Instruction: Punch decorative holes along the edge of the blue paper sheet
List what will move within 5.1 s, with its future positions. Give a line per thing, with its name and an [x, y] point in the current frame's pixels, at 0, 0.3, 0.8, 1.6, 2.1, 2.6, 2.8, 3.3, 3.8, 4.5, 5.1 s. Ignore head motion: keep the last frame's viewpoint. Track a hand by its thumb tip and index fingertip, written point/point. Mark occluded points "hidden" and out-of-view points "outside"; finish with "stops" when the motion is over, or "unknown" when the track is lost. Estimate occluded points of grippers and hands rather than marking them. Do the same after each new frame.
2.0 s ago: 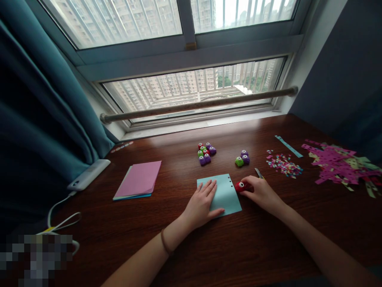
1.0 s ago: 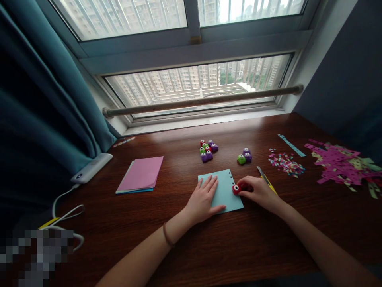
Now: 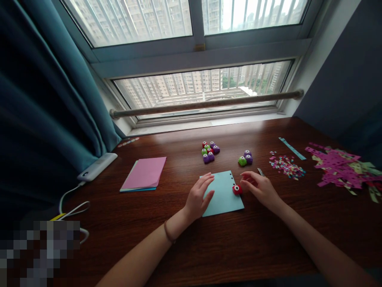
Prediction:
left hand: [214, 191]/[216, 181] [199, 178]/[199, 190] [197, 174]/[197, 186] [197, 174]/[197, 185] [197, 174]/[198, 185] [197, 175]/[198, 186] [197, 175]/[198, 186] [197, 174]/[198, 186] [196, 175]/[198, 186] [199, 176]/[199, 188] [199, 177]/[200, 188]
right hand: [242, 181]/[242, 177] [244, 179]/[248, 183] [242, 181]/[248, 187] [242, 181]/[248, 187] [242, 181]/[248, 187] [242, 182]/[248, 187] [242, 182]/[247, 187] [243, 183]/[249, 187] stops

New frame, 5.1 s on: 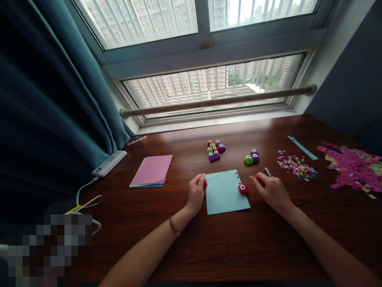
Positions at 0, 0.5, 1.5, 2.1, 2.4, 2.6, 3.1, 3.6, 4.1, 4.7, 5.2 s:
red craft punch: [243, 189] [243, 189] [243, 189] [243, 189] [243, 189] [243, 189] [243, 189] [244, 187] [243, 187] [249, 176] [250, 168]
left hand: [205, 175]/[205, 186] [207, 178]/[208, 190] [246, 216]/[245, 186] [245, 214]/[246, 190] [245, 212]/[246, 190] [245, 214]/[245, 189] [240, 212]/[243, 185] [237, 209]/[240, 181] unknown
right hand: [251, 178]/[257, 185] [251, 178]/[257, 185] [239, 160]/[235, 160] [235, 166]/[237, 166] [236, 166]/[238, 166] [235, 166]/[236, 166] [242, 171]/[241, 171] [245, 190]/[242, 188] [245, 190]/[241, 187] [251, 179]/[247, 176] [251, 169]/[251, 166]

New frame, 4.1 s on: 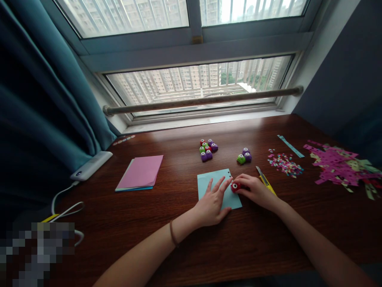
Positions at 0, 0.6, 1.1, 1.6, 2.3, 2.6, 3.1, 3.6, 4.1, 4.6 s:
light blue paper sheet: [218, 191] [218, 191] [218, 191] [218, 191] [207, 183] [206, 182] [208, 184] [208, 186] [212, 184] [187, 198]
red craft punch: [235, 187] [241, 176] [241, 167] [241, 164] stops
tiny blue paper cutout: hidden hidden hidden hidden hidden hidden hidden [222, 199] [230, 188] [270, 157]
right hand: [237, 190]/[233, 187] [243, 179]/[239, 175] [243, 168]/[243, 165] [235, 190]/[239, 189] [231, 201]/[225, 202] [228, 205]/[223, 205] [225, 201]/[227, 199] [223, 202]/[228, 195] [232, 187]/[232, 184] [272, 157]/[272, 155]

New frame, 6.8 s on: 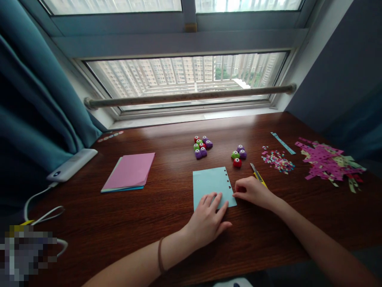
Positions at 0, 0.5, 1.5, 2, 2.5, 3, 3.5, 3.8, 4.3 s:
right hand: [234, 195]/[239, 195] [233, 195]/[239, 195] [237, 174]/[236, 162] [236, 177]/[234, 167] stops

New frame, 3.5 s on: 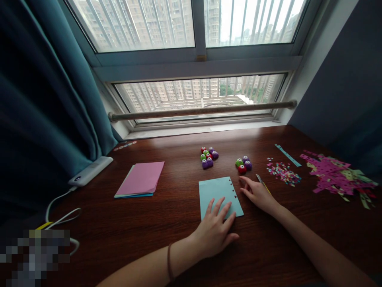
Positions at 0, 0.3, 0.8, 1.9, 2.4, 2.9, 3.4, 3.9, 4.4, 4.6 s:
purple craft punch: [210, 163] [210, 163] [210, 163] [210, 163] [210, 163] [210, 163] [210, 163] [210, 163] [230, 173] [242, 190]
right hand: [242, 188]/[239, 179] [242, 188]/[239, 179] [242, 188]/[239, 178] [243, 188]/[239, 178] [242, 189]/[239, 179] [242, 188]/[239, 179] [224, 176]/[223, 170] [211, 166]/[208, 157] [231, 176]/[229, 166] [243, 191]/[239, 178]

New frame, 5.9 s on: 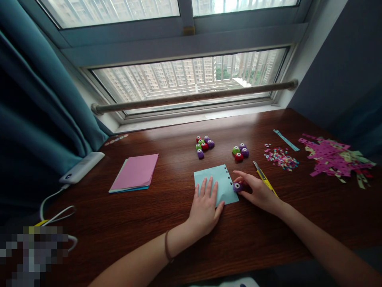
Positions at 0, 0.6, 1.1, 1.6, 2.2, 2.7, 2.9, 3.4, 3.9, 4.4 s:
left hand: [222, 202]/[218, 183] [225, 202]/[219, 183] [225, 203]/[219, 183] [225, 203]/[220, 183] [235, 232]/[232, 203] [239, 228]/[235, 218] unknown
right hand: [241, 189]/[234, 173] [239, 191]/[233, 174] [238, 190]/[233, 174] [237, 190]/[233, 173] [239, 214]/[233, 202] unknown

